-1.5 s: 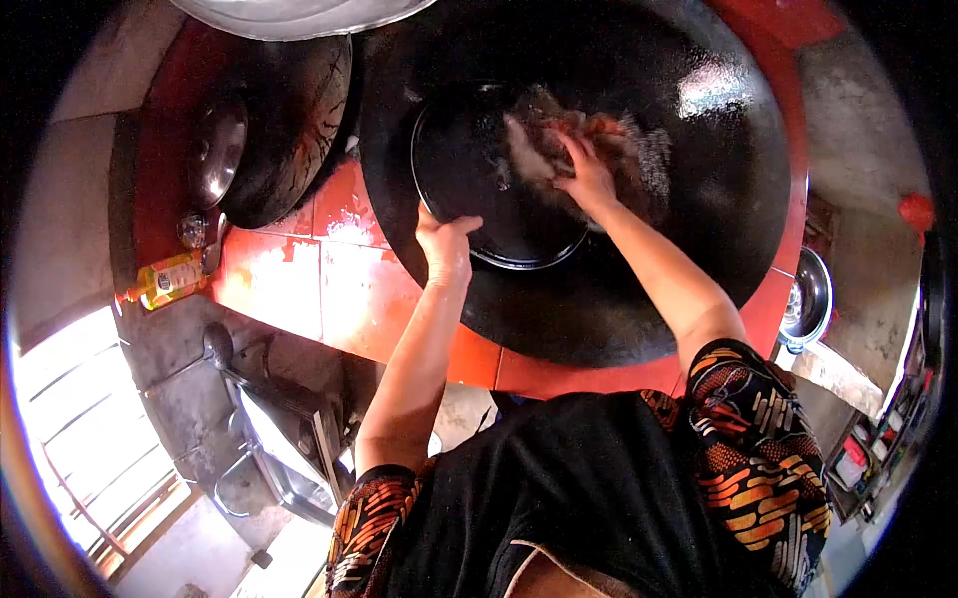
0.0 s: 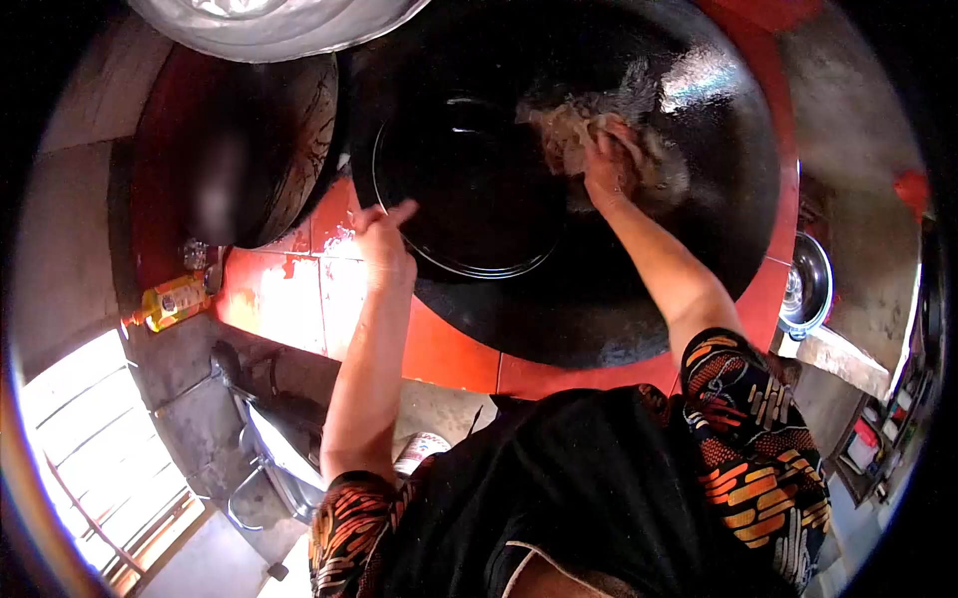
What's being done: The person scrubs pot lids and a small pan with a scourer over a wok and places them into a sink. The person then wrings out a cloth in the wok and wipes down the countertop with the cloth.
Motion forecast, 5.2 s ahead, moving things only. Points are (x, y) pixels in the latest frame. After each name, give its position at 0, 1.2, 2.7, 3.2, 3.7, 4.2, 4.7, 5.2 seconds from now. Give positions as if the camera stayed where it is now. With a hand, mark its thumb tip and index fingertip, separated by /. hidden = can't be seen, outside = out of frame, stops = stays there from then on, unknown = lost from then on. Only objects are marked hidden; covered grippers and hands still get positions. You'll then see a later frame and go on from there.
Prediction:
round black pan: (470, 185) (499, 202) (496, 198) (501, 200) (515, 204) (505, 270) (492, 290) (320, 341)
pink-grey cloth: (581, 138) (522, 101) (478, 144) (606, 142) (579, 286) (570, 273) (576, 260) (567, 244)
left hand: (428, 220)/(411, 208) (455, 239)/(430, 234) (459, 236)/(443, 217) (460, 234)/(443, 229) (487, 243)/(463, 251) (486, 425)/(452, 425) (449, 439)/(426, 436) (311, 469)/(294, 466)
right hand: (579, 171)/(578, 137) (497, 120)/(488, 101) (422, 168)/(404, 152) (557, 181)/(561, 146) (564, 297)/(562, 275) (574, 305)/(564, 286) (574, 290)/(565, 274) (570, 280)/(563, 260)

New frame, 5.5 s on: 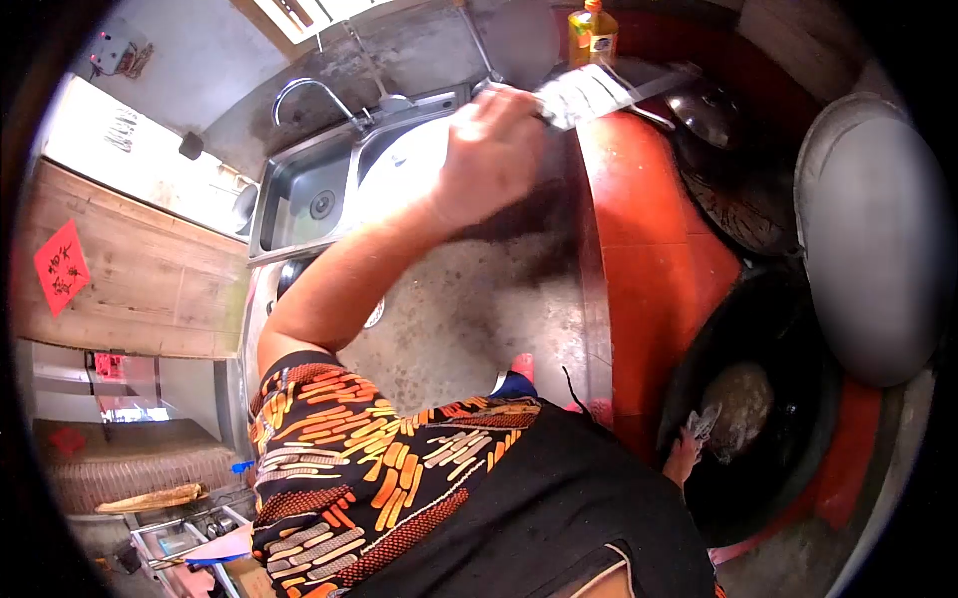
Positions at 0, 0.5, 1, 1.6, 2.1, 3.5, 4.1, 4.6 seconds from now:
round black pan: (599, 93) (405, 116) (400, 141) (454, 172) stops
pink-grey cloth: (700, 428) (699, 422) (697, 425) (703, 394) (793, 363) (845, 420) (876, 405) (856, 388)
steel wool scourer: (748, 428) (748, 428) (748, 428) (748, 428) (748, 428) (745, 420) (734, 423) (725, 426)
left hand: (533, 144)/(537, 134) (394, 153)/(396, 145) (392, 172)/(399, 164) (581, 213)/(599, 209) (711, 369)/(721, 369) (718, 419)/(733, 419) (754, 429)/(772, 388) (701, 452)/(696, 450)
right hand: (678, 441)/(682, 431) (678, 440)/(682, 431) (676, 440)/(683, 429) (676, 398)/(683, 391) (788, 364)/(801, 350) (875, 419)/(870, 414) (901, 400)/(892, 393) (884, 378)/(876, 382)

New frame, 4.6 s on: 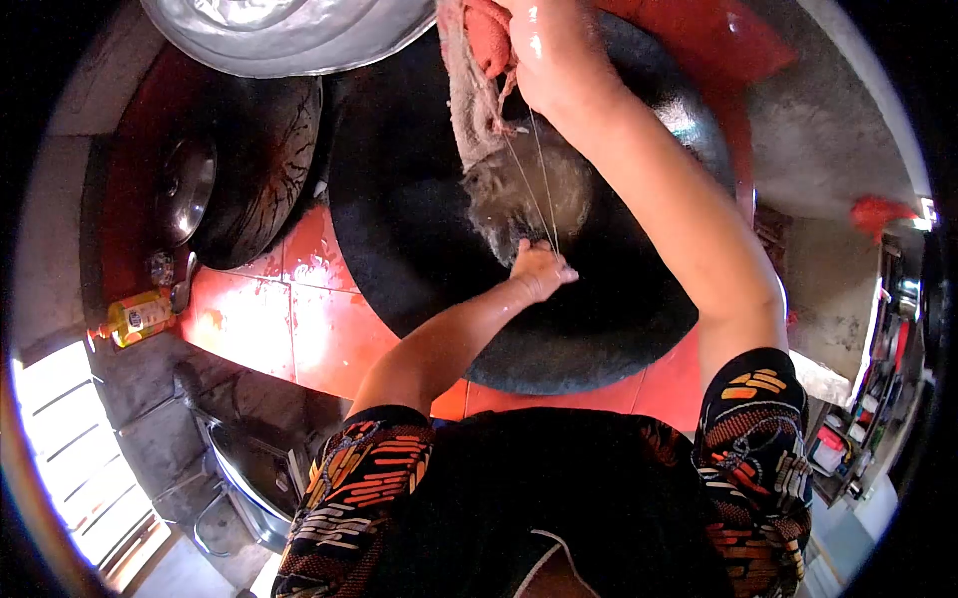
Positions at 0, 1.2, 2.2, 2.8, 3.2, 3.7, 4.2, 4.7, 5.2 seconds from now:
pink-grey cloth: (476, 72) (532, 149) (497, 222) (517, 151) (512, 157) (522, 167) (519, 198) (526, 208) (518, 223)
steel wool scourer: (536, 247) (540, 260) (560, 256) (552, 263) (547, 267) (541, 272) (541, 291) hidden hidden
left hand: (564, 281)/(561, 282) (524, 293)/(534, 275) (460, 174)/(503, 178) (433, 178)/(441, 179) (536, 261)/(525, 221) (533, 298)/(518, 266) (511, 196)/(541, 208) (458, 175)/(542, 170) (539, 237)/(539, 231)
right hand: outside/(475, 1) (570, 192)/(569, 172) (441, 282)/(450, 270) (562, 136)/(572, 130) (534, 118)/(539, 118) (574, 164)/(578, 153) (524, 262)/(526, 255) (582, 168)/(539, 157) (483, 203)/(493, 201)

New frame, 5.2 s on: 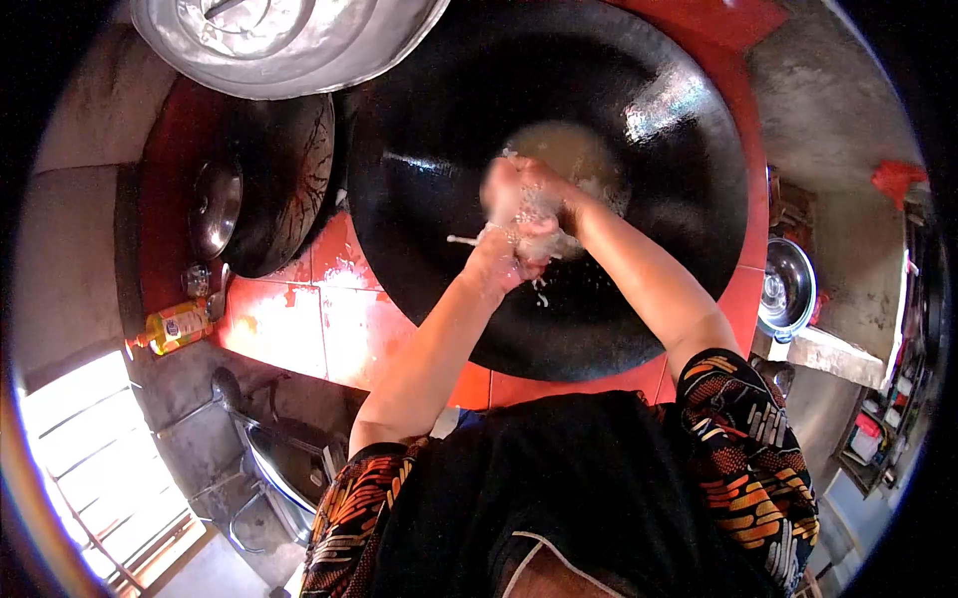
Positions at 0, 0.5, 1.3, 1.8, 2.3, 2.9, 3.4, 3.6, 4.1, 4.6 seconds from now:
pink-grey cloth: (524, 212) (511, 225) (503, 239) (518, 294) (439, 398) (579, 376) (760, 297) (859, 191) (734, 89) (732, 79)
steel wool scourer: hidden hidden hidden hidden (541, 260) hidden hidden hidden (536, 227) (536, 227)
left hand: (545, 224)/(546, 218) (508, 245)/(536, 212) (532, 239)/(530, 244) (513, 282)/(512, 268) (403, 374)/(404, 356) (519, 382)/(512, 363) (782, 331)/(775, 319) (907, 233)/(902, 226) (648, 255)/(655, 235) (554, 337)/(547, 326)
right hand: (488, 196)/(498, 194) (524, 174)/(507, 138) (469, 232)/(476, 225) (519, 242)/(538, 274) (539, 356)/(537, 329) (686, 338)/(703, 336) (839, 219)/(819, 235) (870, 124)/(843, 104) (736, 63)/(730, 52) (729, 63)/(733, 53)

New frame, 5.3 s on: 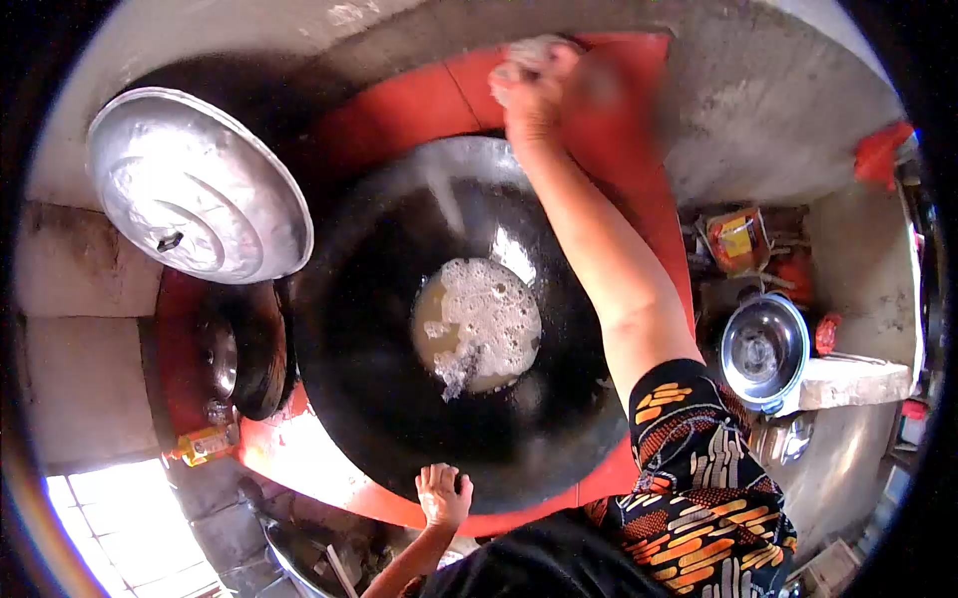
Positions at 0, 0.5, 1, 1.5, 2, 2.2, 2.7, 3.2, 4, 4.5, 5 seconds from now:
pink-grey cloth: (539, 63) (626, 113) (566, 128) (604, 95) (618, 168) (634, 175) (660, 215) (584, 490) (648, 433) (436, 509) (319, 450)
left hand: (464, 479)/(457, 475) (465, 477)/(457, 474) (464, 477)/(457, 472) (464, 479)/(456, 475) (462, 479)/(455, 473) (463, 479)/(455, 473) (462, 479)/(455, 476) (453, 489)/(445, 483) outside outside (344, 558)/(343, 547)
right hand: (514, 56)/(521, 54) (633, 95)/(634, 87) (568, 137)/(563, 125) (609, 76)/(611, 64) (593, 164)/(587, 162) (617, 172)/(606, 154) (651, 242)/(652, 222) (567, 535)/(571, 515) (622, 479)/(629, 460) (431, 547)/(414, 533) (299, 473)/(286, 453)

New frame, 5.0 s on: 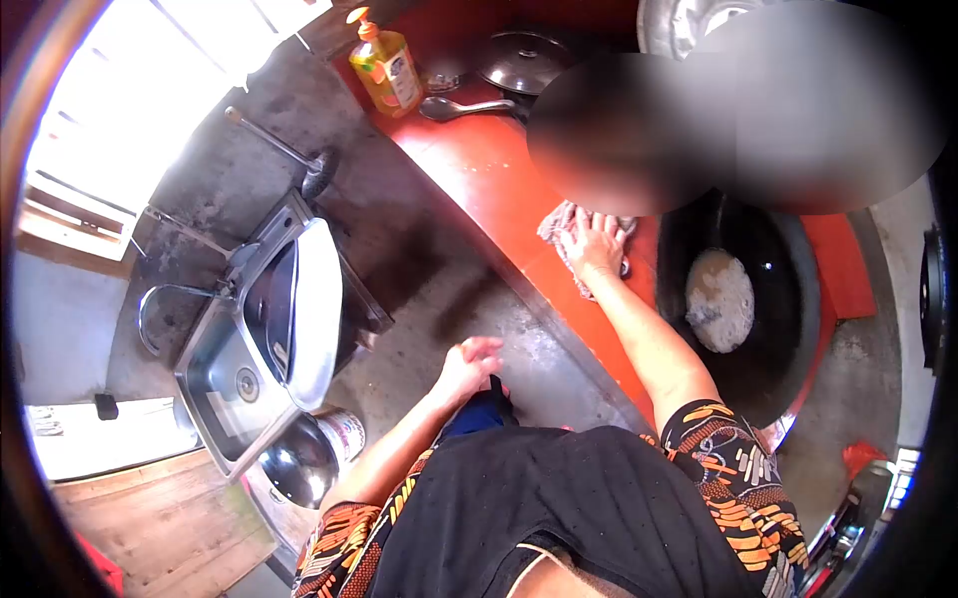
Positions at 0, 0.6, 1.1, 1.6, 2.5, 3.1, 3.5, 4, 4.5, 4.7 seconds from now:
pink-grey cloth: (584, 239) (563, 235) (557, 225) (541, 198) stops
steel spoon: (458, 108) (458, 108) (458, 108) (474, 109) (545, 138) (667, 180) (685, 280) (701, 211) hidden hidden
small steel bowl: (442, 78) (442, 78) (442, 78) (442, 78) (445, 68) (478, 117) (481, 155) (493, 182) (550, 163) (654, 181)
left hand: (500, 361)/(500, 347) (439, 141)/(442, 140) (428, 108)/(434, 109) (438, 103)/(441, 106) (470, 90)/(457, 63) (488, 123)/(469, 100) (497, 157)/(467, 131) (474, 152)/(469, 168) (518, 130)/(527, 155) (514, 155)/(504, 149)
right hand: (564, 233)/(583, 205) (546, 254)/(550, 221) (537, 243)/(542, 207) (534, 148)/(529, 149) (547, 161)/(542, 159) (650, 191)/(654, 192) (678, 292)/(680, 297) (522, 173)/(528, 169) (575, 181)/(567, 152) (665, 204)/(671, 193)

